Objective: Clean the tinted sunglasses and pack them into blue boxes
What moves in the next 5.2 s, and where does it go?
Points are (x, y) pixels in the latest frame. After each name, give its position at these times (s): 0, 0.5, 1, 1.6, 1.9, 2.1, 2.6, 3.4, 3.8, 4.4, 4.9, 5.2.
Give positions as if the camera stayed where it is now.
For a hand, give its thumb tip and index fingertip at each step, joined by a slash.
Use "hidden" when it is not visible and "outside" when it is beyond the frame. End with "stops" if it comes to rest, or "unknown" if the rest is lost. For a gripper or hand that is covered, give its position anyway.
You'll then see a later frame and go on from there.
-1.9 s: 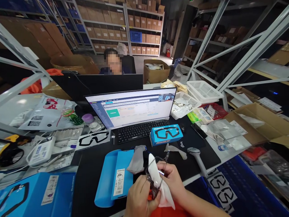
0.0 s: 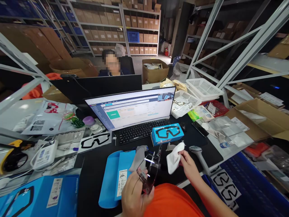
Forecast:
tinted sunglasses: (152, 169) (159, 175) (162, 178) (162, 176) (161, 174) (162, 175) (165, 177) (165, 171) (167, 172) (162, 172) (164, 173) (165, 174)
white cleaning cloth: (174, 158) (172, 174) (162, 170) (164, 172) (159, 175) (162, 177) (170, 173) (170, 169) (172, 170) (164, 177) (168, 182) (167, 178)
left hand: (148, 183)/(148, 176) (155, 189)/(153, 181) (159, 193)/(157, 184) (160, 188)/(159, 189) (161, 188)/(158, 187) (162, 190)/(159, 189) (162, 189)/(161, 191) (162, 182)/(160, 183) (163, 184)/(161, 183) stops
right hand: (178, 155)/(177, 157) (175, 162)/(173, 154) (171, 172)/(168, 166) (163, 160)/(164, 163) (162, 178)/(155, 172) (160, 179)/(155, 183) (164, 168)/(164, 172) (166, 162)/(164, 166) (168, 164)/(164, 167) (162, 173)/(160, 170) (166, 179)/(164, 177) (165, 171)/(161, 169)

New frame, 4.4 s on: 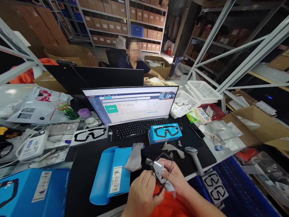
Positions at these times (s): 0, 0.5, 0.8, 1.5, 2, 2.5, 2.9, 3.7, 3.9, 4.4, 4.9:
tinted sunglasses: (161, 171) (162, 173) (163, 173) (162, 174) (168, 178) (170, 179) (170, 180) (180, 195) (181, 191) (173, 183) (172, 180)
white cleaning cloth: (163, 177) (167, 182) (166, 178) (171, 188) (176, 190) (178, 192) (175, 193) (181, 194) (183, 194) (179, 195) hidden
left hand: (160, 184)/(158, 183) (161, 183)/(158, 183) (162, 185)/(160, 183) (162, 185)/(160, 186) (168, 190)/(164, 185) (168, 191)/(165, 187) (168, 194)/(165, 186) (171, 209)/(168, 199) (172, 207)/(169, 197) (171, 193)/(166, 191) (166, 189)/(164, 190)
right hand: (161, 173)/(158, 170) (165, 179)/(162, 177) (164, 171)/(160, 169) (168, 183)/(163, 176) (167, 179)/(165, 178) (172, 183)/(171, 182) (172, 188)/(167, 187) (176, 189)/(170, 189) (176, 191)/(172, 189) (174, 193)/(168, 184) unknown

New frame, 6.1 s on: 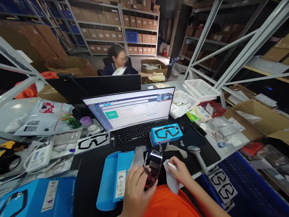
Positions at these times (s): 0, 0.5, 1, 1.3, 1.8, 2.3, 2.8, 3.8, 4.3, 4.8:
tinted sunglasses: (154, 167) (155, 167) (149, 171) (148, 173) (148, 170) (148, 169) (148, 175) (147, 174) (152, 167) (155, 174)
white cleaning cloth: (172, 177) (177, 155) (149, 169) (146, 176) (147, 171) (173, 171) (145, 173) (144, 172) (171, 165) (155, 171)
left hand: (152, 176)/(152, 170) (151, 179)/(153, 176) (148, 184)/(149, 176) (146, 186)/(142, 174) (146, 185)/(146, 176) (144, 179)/(146, 179) (148, 184)/(147, 175) (148, 183)/(147, 176) (149, 180)/(150, 176) (155, 186)/(153, 176)
right hand: (170, 168)/(171, 165) (181, 163)/(176, 161) (154, 179)/(144, 175) (149, 187)/(138, 183) (155, 185)/(143, 183) (180, 160)/(175, 163) (153, 182)/(142, 171) (150, 179)/(141, 173) (175, 155)/(171, 156) (154, 180)/(153, 187)

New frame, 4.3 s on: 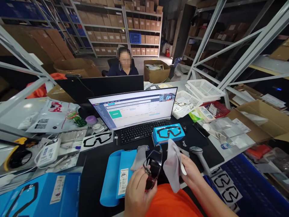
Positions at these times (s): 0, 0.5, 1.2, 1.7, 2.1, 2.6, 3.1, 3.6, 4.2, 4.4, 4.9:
tinted sunglasses: (154, 165) (156, 172) (161, 168) (160, 165) (146, 158) (130, 161) (139, 166) (144, 175) (168, 169) (165, 178) (152, 180)
white cleaning cloth: (173, 165) (155, 170) (166, 180) (165, 188) (171, 183) (201, 132) (196, 140) stops
left hand: (151, 178)/(151, 174) (156, 183)/(155, 174) (160, 182)/(159, 174) (160, 178)/(158, 172) (147, 173)/(145, 165) (133, 170)/(131, 167) (134, 167)/(137, 167) (137, 168)/(146, 171) (154, 188)/(149, 174) (153, 184)/(153, 179) (141, 178)/(145, 180)
right hand: (176, 154)/(172, 155) (156, 178)/(154, 184) (165, 167)/(163, 163) (165, 177)/(164, 180) (176, 166)/(172, 168) (204, 135)/(201, 133) (162, 180)/(153, 175) (157, 175)/(152, 174) (178, 163)/(178, 161) (175, 168)/(173, 167) (164, 182)/(165, 180)

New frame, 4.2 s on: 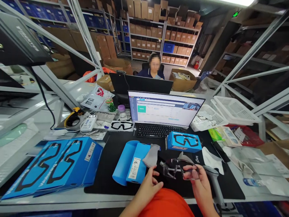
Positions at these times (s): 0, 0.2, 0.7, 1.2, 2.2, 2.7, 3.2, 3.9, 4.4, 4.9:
tinted sunglasses: (181, 171) (177, 177) (165, 174) (173, 177) (186, 167) (185, 167) (177, 171) (176, 173) (179, 173) (169, 173)
grey fabric pouch: (152, 156) (152, 156) (152, 156) (152, 156) (153, 152) (156, 151) (142, 156) (141, 156) (139, 155) (142, 157)
left hand: (164, 183)/(160, 169) (166, 177)/(165, 174) (156, 167)/(158, 172) (167, 174)/(166, 175) (156, 158)/(159, 159) (143, 157)/(147, 156) (149, 165)/(150, 163) (155, 164)/(152, 163) (150, 161)/(151, 165) (153, 163)/(153, 167)
right hand: (194, 169)/(192, 167) (189, 172)/(187, 171) (175, 181)/(176, 180) (185, 179)/(183, 176) (198, 177)/(198, 175) (195, 174)/(194, 171) (189, 175)/(188, 173) (188, 180)/(186, 178) (191, 181)/(190, 178) (181, 179)/(180, 176)

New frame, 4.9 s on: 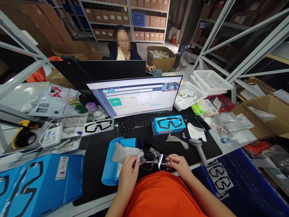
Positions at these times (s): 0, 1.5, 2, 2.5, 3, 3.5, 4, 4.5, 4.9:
tinted sunglasses: (156, 162) (148, 162) (146, 161) (145, 161) (149, 157) hidden hidden hidden hidden
grey fabric pouch: (126, 154) (127, 155) (127, 151) (126, 153) (131, 153) (136, 164) (150, 162) (148, 158) (147, 146)
left hand: (138, 159)/(139, 162) (136, 162)/(138, 166) (133, 161)/(136, 164) (138, 165)/(141, 166) (143, 163)/(145, 164) (161, 171)/(166, 173) (139, 171)/(138, 148) (137, 163)/(139, 154) (141, 150)/(138, 143)
right hand: (167, 164)/(167, 161) (159, 162)/(157, 161) (160, 163)/(154, 158) (157, 160)/(153, 161) (155, 157)/(152, 160) (156, 161)/(151, 160) (156, 161)/(155, 161) (164, 152)/(154, 151) (161, 137)/(155, 144)

